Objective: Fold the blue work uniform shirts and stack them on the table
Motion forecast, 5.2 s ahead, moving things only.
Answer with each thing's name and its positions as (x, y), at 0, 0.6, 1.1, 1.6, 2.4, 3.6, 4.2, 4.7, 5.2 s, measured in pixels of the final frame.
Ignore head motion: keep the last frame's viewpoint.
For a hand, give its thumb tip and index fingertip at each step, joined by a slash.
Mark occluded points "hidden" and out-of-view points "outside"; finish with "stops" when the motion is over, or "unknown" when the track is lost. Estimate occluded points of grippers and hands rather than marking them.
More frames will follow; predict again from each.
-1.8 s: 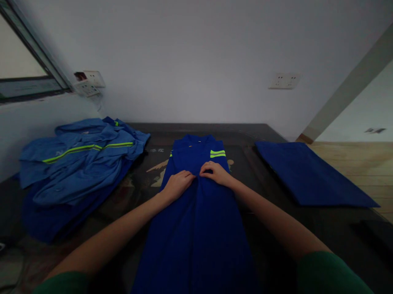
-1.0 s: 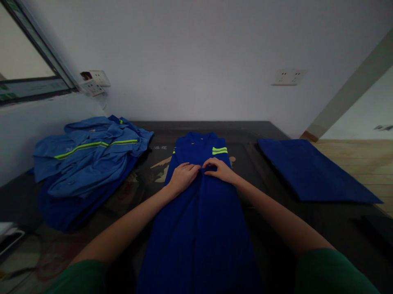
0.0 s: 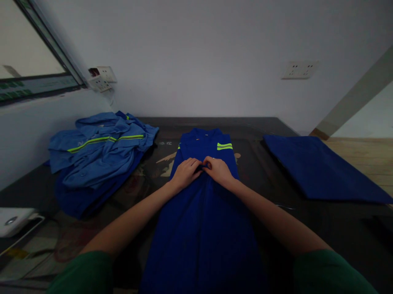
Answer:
dark blue work shirt with neon stripes: (202, 207) (202, 206) (203, 206) (202, 206) (204, 204) (204, 204) (204, 204) (204, 198) (205, 199)
left hand: (199, 169)/(201, 166) (202, 170)/(203, 167) (203, 172)/(201, 172) (201, 178)/(203, 174) (212, 189)/(211, 174) (215, 187)/(214, 170) (214, 186)/(214, 169) (206, 174)/(209, 161) (206, 173)/(208, 170)
right hand: (205, 167)/(203, 165) (204, 169)/(204, 165) (206, 168)/(206, 168) (203, 169)/(204, 170) (217, 163)/(213, 156) (219, 165)/(218, 157) (215, 143)/(217, 139) (211, 164)/(210, 163) (217, 164)/(212, 161)

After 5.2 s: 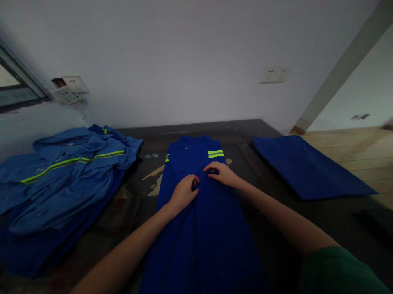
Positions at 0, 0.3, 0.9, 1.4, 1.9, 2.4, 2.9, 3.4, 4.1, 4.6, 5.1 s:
left hand: (198, 187)/(200, 184) (194, 183)/(199, 182) (192, 182)/(196, 180) (191, 181)/(195, 175) (194, 184)/(195, 182) (198, 191)/(198, 181) (198, 194)/(202, 183) (192, 186)/(196, 175) (193, 183)/(194, 184) (190, 182)/(196, 180) (190, 181)/(195, 179)
right hand: (209, 175)/(204, 172) (206, 175)/(201, 172) (201, 181)/(199, 178) (196, 182)/(197, 179) (196, 180)/(196, 179) (208, 167)/(203, 167) (211, 184)/(205, 175) (207, 182)/(200, 181) (212, 177)/(205, 174) (203, 179)/(197, 176) (199, 175)/(200, 176)

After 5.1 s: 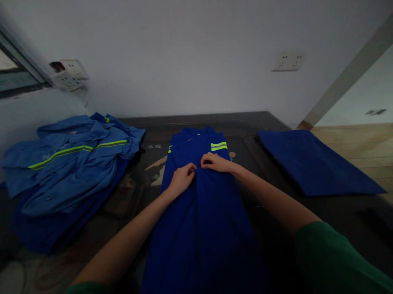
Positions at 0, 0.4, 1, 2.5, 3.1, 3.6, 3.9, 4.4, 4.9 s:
left hand: (192, 173)/(198, 171) (192, 174)/(196, 169) (195, 173)/(196, 170) (201, 187)/(205, 171) stops
right hand: (202, 167)/(202, 168) (196, 171)/(199, 171) (196, 171)/(198, 170) (192, 151)/(189, 143) (203, 143)/(204, 137) unknown

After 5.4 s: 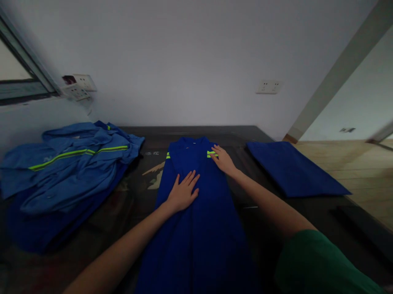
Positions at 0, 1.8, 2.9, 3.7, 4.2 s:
dark blue work shirt with neon stripes: (194, 218) (200, 222) (204, 228) (197, 190) (196, 185)
right hand: (211, 155)/(211, 149) outside unknown

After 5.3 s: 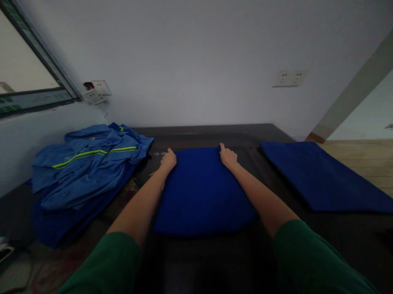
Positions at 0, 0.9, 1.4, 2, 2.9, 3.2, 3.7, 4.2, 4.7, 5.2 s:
dark blue work shirt with neon stripes: (201, 188) (206, 203) (205, 198) (206, 199) (206, 202) (206, 202) (206, 202) (207, 204) stops
left hand: (175, 156)/(170, 152) (178, 165)/(178, 158) unknown
right hand: (221, 152)/(221, 145) (226, 161)/(228, 155) (230, 156)/(230, 154) (231, 159)/(231, 153) (212, 169)/(211, 160) (219, 170)/(223, 160) (238, 174)/(238, 164) (264, 249)/(254, 216) (263, 251)/(253, 223) (262, 244)/(257, 229)

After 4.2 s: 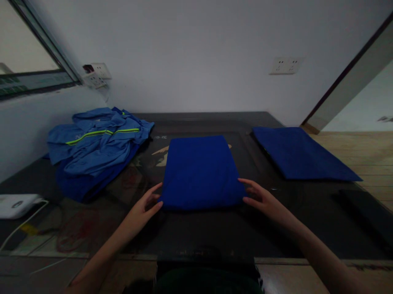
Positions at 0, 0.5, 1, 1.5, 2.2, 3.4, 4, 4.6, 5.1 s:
left hand: (163, 201)/(161, 184) (164, 203)/(163, 190) (165, 199)/(164, 188) (181, 189)/(187, 176) (185, 187)/(186, 172) (193, 168)/(193, 158) (197, 156)/(196, 149) (184, 147)/(182, 141) (171, 148)/(170, 141)
right hand: (242, 197)/(238, 179) (242, 200)/(237, 184) (242, 198)/(239, 189) (231, 186)/(225, 173) (221, 184)/(224, 169) (212, 168)/(216, 156) (212, 151)/(212, 145) (212, 145)/(215, 139) (223, 145)/(224, 138)

